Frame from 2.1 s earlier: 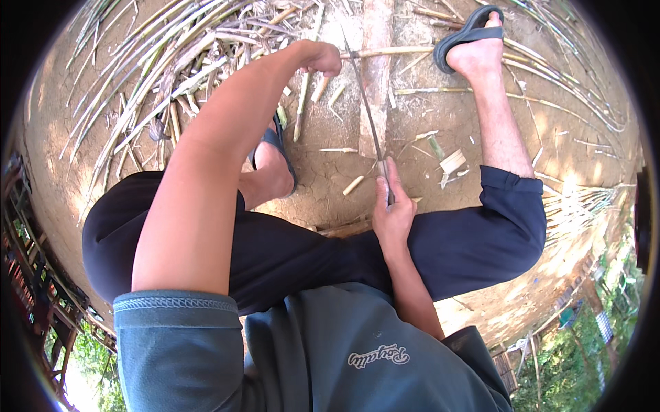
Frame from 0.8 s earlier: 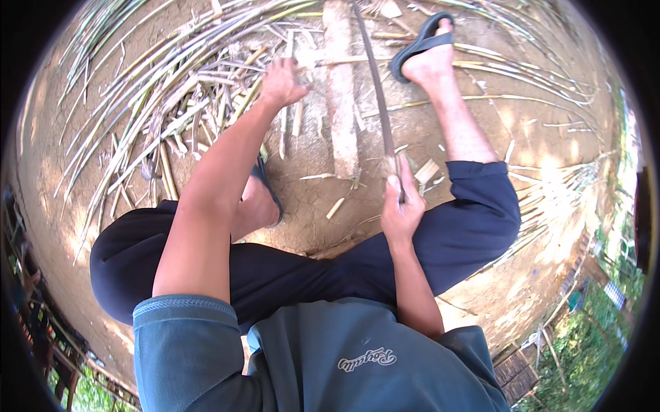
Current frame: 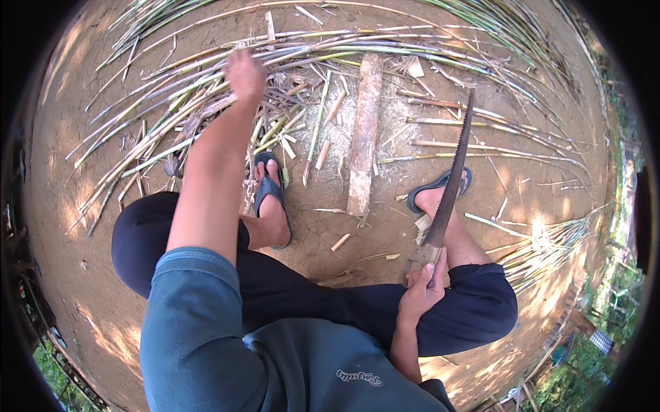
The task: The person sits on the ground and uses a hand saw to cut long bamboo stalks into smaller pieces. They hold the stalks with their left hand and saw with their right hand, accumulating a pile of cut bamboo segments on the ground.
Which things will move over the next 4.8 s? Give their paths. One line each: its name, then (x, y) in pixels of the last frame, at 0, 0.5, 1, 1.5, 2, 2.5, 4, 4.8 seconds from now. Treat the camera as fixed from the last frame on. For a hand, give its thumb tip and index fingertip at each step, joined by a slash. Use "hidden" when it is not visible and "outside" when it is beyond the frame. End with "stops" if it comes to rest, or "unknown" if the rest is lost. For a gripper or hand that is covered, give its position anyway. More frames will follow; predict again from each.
hand saw with wooden handle: (452, 187) (427, 178) (478, 203) (487, 216) (472, 205) (445, 198) (364, 184) (353, 191)
long thin tan bamboo stalk: hidden hidden (517, 103) (436, 103) (433, 118) (423, 143) (388, 140) (389, 137)
left hand: (257, 64)/(249, 56) (243, 61)/(243, 53) (433, 75)/(438, 66) (307, 96)/(298, 65) (290, 87)/(281, 86) (293, 130)/(286, 107) (306, 163)/(302, 148) (312, 179)/(301, 145)
right hand: (430, 263)/(441, 247) (414, 246)/(424, 231) (439, 270)/(451, 254) (446, 272)/(456, 258) (436, 270)/(451, 255) (420, 270)/(434, 253) (368, 242)/(367, 227) (369, 242)/(360, 234)

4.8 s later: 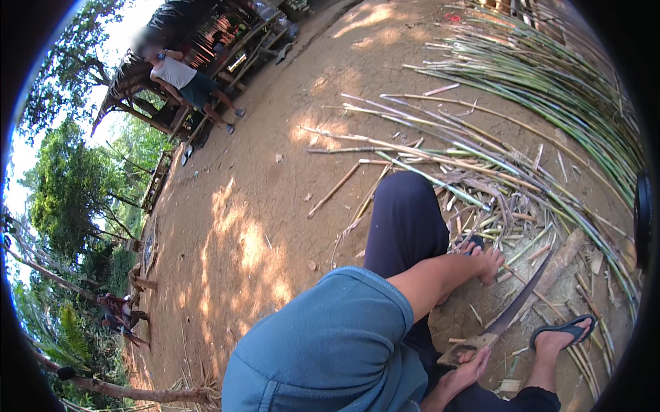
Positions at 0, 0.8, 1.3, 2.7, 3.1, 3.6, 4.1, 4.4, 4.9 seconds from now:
hand saw with wooden handle: (513, 307) (508, 317) (504, 319) (508, 318) (524, 301) (512, 284) (510, 287) (505, 296) (504, 300)
long thin tan bamboo stalk: (550, 305) (551, 307) (548, 306) (554, 306) (557, 305) (557, 302) (557, 301) (556, 298) (558, 294)
left hand: (490, 286)/(503, 260) (490, 285)/(504, 260) (489, 285)/(502, 261) (494, 248)/(498, 237) (503, 265)/(499, 257) (512, 264)/(508, 258) (514, 260)/(510, 258) stops
right hand: (489, 346)/(488, 339) (488, 348)/(489, 341) (487, 350)/(486, 342) (487, 348)/(479, 346) (500, 333)/(492, 335) (498, 311)/(497, 313) (492, 318)/(492, 320) (482, 329)/(484, 329) (482, 334)/(485, 334)

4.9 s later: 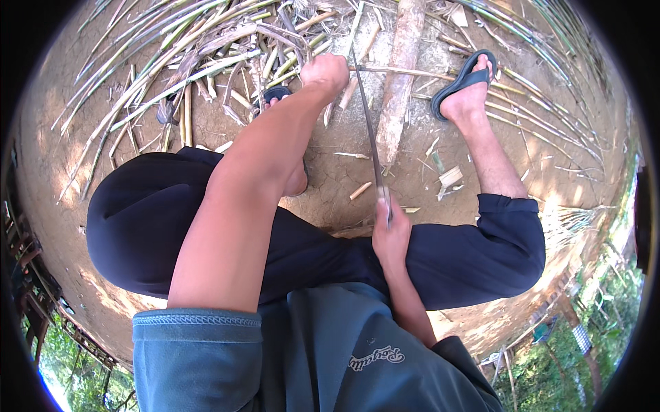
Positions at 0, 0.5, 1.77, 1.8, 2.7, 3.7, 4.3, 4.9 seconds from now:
hand saw with wooden handle: (370, 132) (373, 128) (374, 110) (376, 112) (386, 129) (371, 127) (365, 110) (369, 119)
left hand: (337, 70)/(334, 72) (339, 70)/(336, 71) (341, 71)/(340, 73) (342, 72)/(340, 74) (353, 65)/(340, 69) (336, 73)/(341, 68) stops
right hand: (380, 191)/(382, 181) (384, 186)/(386, 177) (389, 160)/(389, 159) (391, 168)/(391, 167) (404, 191)/(403, 188) (381, 179)/(382, 174) (372, 164)/(378, 157) (379, 167)/(380, 161)

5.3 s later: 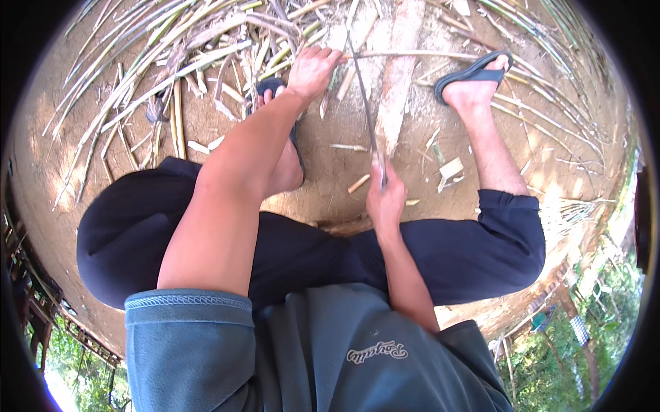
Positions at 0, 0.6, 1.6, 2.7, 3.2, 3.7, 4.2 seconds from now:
hand saw with wooden handle: (366, 108) (361, 60) (367, 104) (360, 99) (356, 80) (356, 97) (380, 78)
long thin tan bamboo stalk: (435, 54) (443, 52) (443, 59) (436, 54) (437, 55) (434, 54) (462, 59)
left hand: (335, 66)/(338, 61) (337, 62)/(341, 59) (335, 67)/(334, 65) (331, 56)/(322, 56) (334, 55)/(324, 58) (332, 58)/(323, 60) (335, 35)/(336, 41)
right hand: (375, 158)/(381, 149) (376, 119)/(377, 113) (381, 157)/(383, 149) (372, 149)/(375, 142) (362, 125)/(367, 118) (367, 138)/(373, 129) (372, 130)/(370, 130)

